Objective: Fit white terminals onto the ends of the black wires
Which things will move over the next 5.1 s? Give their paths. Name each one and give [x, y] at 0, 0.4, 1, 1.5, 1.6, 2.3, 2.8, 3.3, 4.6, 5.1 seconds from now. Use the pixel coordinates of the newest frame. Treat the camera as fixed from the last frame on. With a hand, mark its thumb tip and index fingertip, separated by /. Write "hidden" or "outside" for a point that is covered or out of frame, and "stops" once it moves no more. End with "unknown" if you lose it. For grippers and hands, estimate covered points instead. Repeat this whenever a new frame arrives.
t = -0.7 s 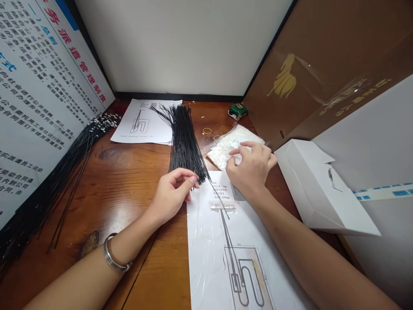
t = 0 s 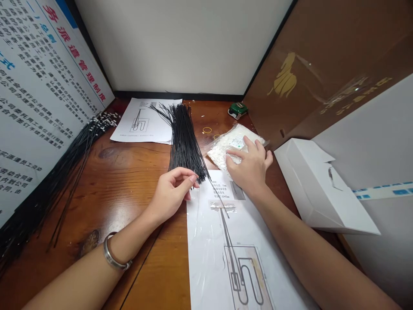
right hand: [228, 156]/[226, 154] [229, 157]/[227, 158] [234, 153]/[232, 156] [203, 174]/[199, 178] stops

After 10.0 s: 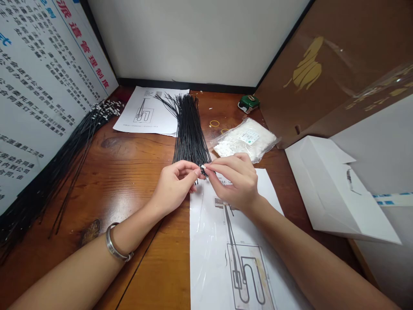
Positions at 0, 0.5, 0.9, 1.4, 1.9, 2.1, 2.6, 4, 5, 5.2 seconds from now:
thin black wire: hidden hidden hidden hidden hidden hidden [213, 166] [215, 176] [208, 198] [211, 200]
left hand: [202, 170]/[201, 173] [203, 170]/[202, 173] [202, 170]/[201, 173] [202, 170]/[201, 174] [202, 169]/[202, 173] [203, 170]/[202, 173] [191, 163]/[194, 156] [154, 158]/[152, 158] [216, 162]/[212, 169] [215, 168]/[217, 166]
right hand: [210, 168]/[204, 170] [208, 169]/[204, 171] [207, 169]/[203, 171] [206, 170]/[202, 173] [208, 168]/[203, 169] [209, 167]/[205, 168] [226, 156]/[236, 135] [226, 189]/[234, 197] [246, 154]/[242, 154] [248, 156]/[240, 151]

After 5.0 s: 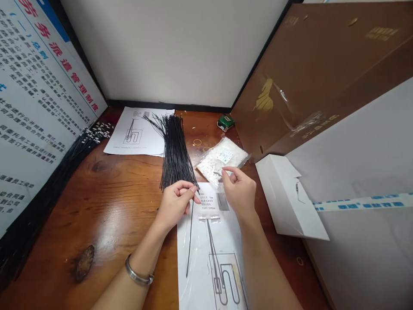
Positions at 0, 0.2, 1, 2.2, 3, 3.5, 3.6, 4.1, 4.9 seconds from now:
thin black wire: [192, 219] [195, 220] [190, 214] [190, 219] [189, 225] [186, 231] [185, 232] [181, 234] [178, 233]
left hand: [197, 186]/[196, 191] [197, 190]/[200, 187] [195, 189]/[197, 192] [200, 189]/[202, 198] [202, 196]/[201, 206] [200, 189]/[202, 193] [199, 188]/[202, 193] [198, 187]/[200, 190] [195, 185]/[196, 189]
right hand: [223, 173]/[221, 173] [226, 174]/[220, 169] [220, 174]/[217, 169] [200, 188]/[199, 187] [203, 182]/[202, 181] [200, 185]/[199, 184] [199, 186]/[198, 184] [199, 185]/[198, 184] [197, 185]/[197, 180]

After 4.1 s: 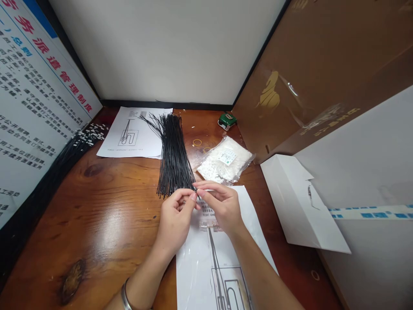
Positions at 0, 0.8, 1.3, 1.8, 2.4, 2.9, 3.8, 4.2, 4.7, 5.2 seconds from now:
right hand: [198, 191]/[198, 191] [196, 192]/[196, 185] [196, 192]/[194, 190] [196, 191]/[193, 183] [200, 187]/[201, 187] [196, 193]/[196, 191] stops

